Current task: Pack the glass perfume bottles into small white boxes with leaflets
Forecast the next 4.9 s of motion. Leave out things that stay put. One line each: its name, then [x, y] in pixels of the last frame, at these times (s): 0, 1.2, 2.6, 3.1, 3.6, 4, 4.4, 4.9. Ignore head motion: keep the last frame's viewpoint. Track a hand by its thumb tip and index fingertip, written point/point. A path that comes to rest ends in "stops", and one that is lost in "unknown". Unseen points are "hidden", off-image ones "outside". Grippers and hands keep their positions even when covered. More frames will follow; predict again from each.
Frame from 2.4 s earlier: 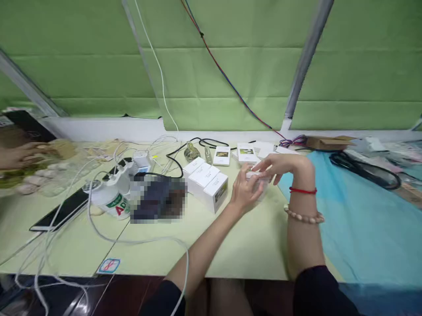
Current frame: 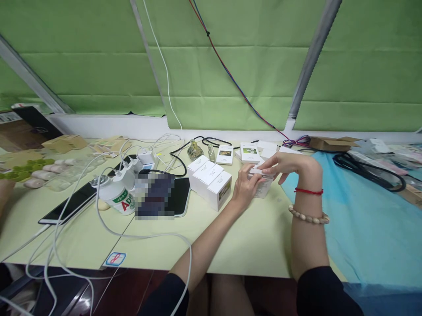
small white perfume box: [262, 183] [261, 182] [251, 174] [231, 171] [224, 167] [221, 166] stops
left hand: [263, 180]/[260, 178] [261, 177]/[254, 172] [261, 204]/[252, 197] unknown
right hand: [262, 175]/[258, 174] [263, 178]/[258, 169] [249, 171]/[241, 160] [224, 159]/[225, 152] [220, 156]/[227, 165] [219, 157]/[224, 167] [226, 153]/[225, 156] [266, 157]/[267, 155]

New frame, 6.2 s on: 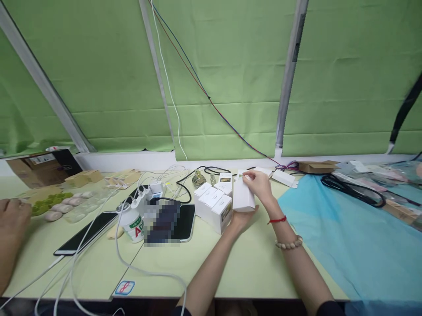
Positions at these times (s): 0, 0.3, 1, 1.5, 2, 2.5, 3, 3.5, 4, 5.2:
small white perfume box: [243, 195] [246, 201] [251, 201] [251, 198] [254, 196] [253, 196] [253, 196] [251, 194] [253, 195] [255, 200]
right hand: [246, 179]/[244, 175] [252, 189]/[252, 186] [254, 192]/[257, 185] [256, 188]/[258, 187] [249, 191]/[262, 183] [249, 192]/[262, 183] [250, 192]/[251, 192] [248, 192]/[265, 180] [247, 191]/[264, 184] [258, 188]/[262, 185]

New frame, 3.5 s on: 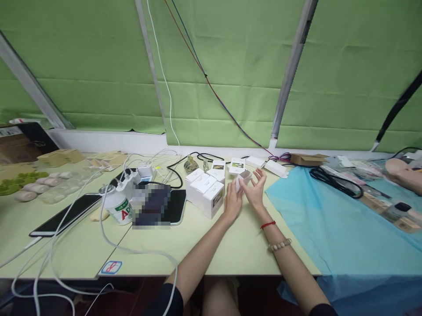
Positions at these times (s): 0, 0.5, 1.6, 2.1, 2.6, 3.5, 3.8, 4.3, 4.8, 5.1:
left hand: [241, 189]/[237, 178] [244, 191]/[240, 181] [249, 193]/[241, 179] [244, 192]/[237, 179] [248, 193]/[238, 179] [248, 194]/[236, 176] [248, 194]/[233, 177] [248, 195]/[232, 176] [250, 197]/[237, 177] [246, 196]/[243, 181]
right hand: [240, 181]/[257, 170] [239, 180]/[255, 173] [250, 177]/[254, 174] [237, 183]/[255, 177] [242, 182]/[255, 176] unknown

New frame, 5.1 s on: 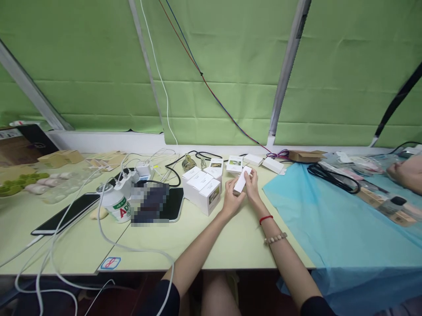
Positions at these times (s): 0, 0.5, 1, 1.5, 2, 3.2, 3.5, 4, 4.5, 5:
small white perfume box: [242, 181] [241, 183] [241, 183] [242, 183] [244, 182] [254, 178] [263, 175] [262, 174] [256, 177] [256, 177]
white insert with green picture: [235, 163] [235, 163] [235, 163] [235, 163] [235, 163] [239, 169] [241, 175] [238, 180] stops
left hand: [242, 193]/[239, 179] [246, 193]/[239, 179] [244, 193]/[237, 178] [243, 197]/[231, 176] [244, 198]/[230, 176] [237, 181]/[235, 167] [243, 186]/[235, 171] [236, 188]/[233, 177] [240, 189]/[237, 177] [242, 188]/[236, 180]
right hand: [246, 172]/[248, 169] [245, 173]/[244, 173] [234, 179]/[249, 171] [234, 181]/[241, 175] [239, 179]/[246, 174] [263, 169]/[257, 170] [275, 172]/[264, 166] [276, 169]/[267, 165] [270, 171]/[264, 166] [270, 170]/[263, 167]

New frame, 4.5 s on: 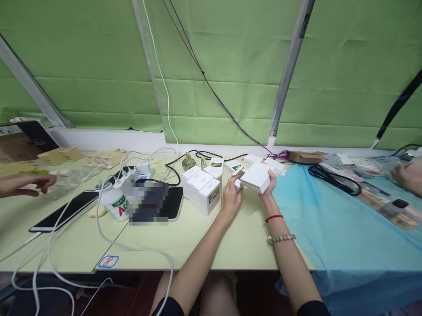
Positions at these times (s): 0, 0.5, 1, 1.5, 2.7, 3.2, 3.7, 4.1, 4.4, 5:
small white perfume box: [256, 177] [256, 177] [260, 173] [257, 175] [255, 176] [255, 175] [257, 175] [250, 174] [242, 181] [240, 192]
left hand: [240, 189]/[237, 177] [242, 188]/[236, 180] [243, 190]/[239, 181] [237, 189]/[238, 182] [236, 188]/[233, 181] [236, 187]/[235, 183] [239, 189]/[241, 184] [244, 188]/[239, 180] [238, 183]/[231, 178] [230, 181]/[227, 172]
right hand: [271, 171]/[264, 167] [271, 170]/[263, 167] [266, 170]/[273, 165] [260, 171]/[267, 159] [269, 167]/[261, 163] [265, 167]/[262, 163] [258, 168]/[264, 163] [248, 174]/[256, 162] [247, 174]/[253, 162] [246, 175]/[241, 176]

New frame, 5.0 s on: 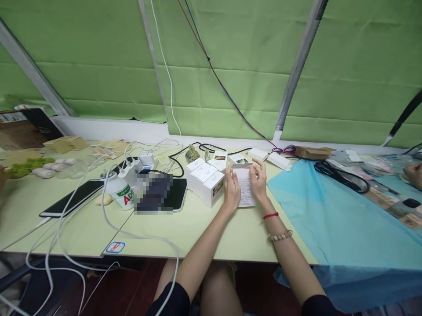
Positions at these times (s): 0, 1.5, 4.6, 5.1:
right hand: [251, 169]/[246, 169] [243, 173]/[246, 172] [201, 150]/[209, 152] [204, 160]/[202, 150]

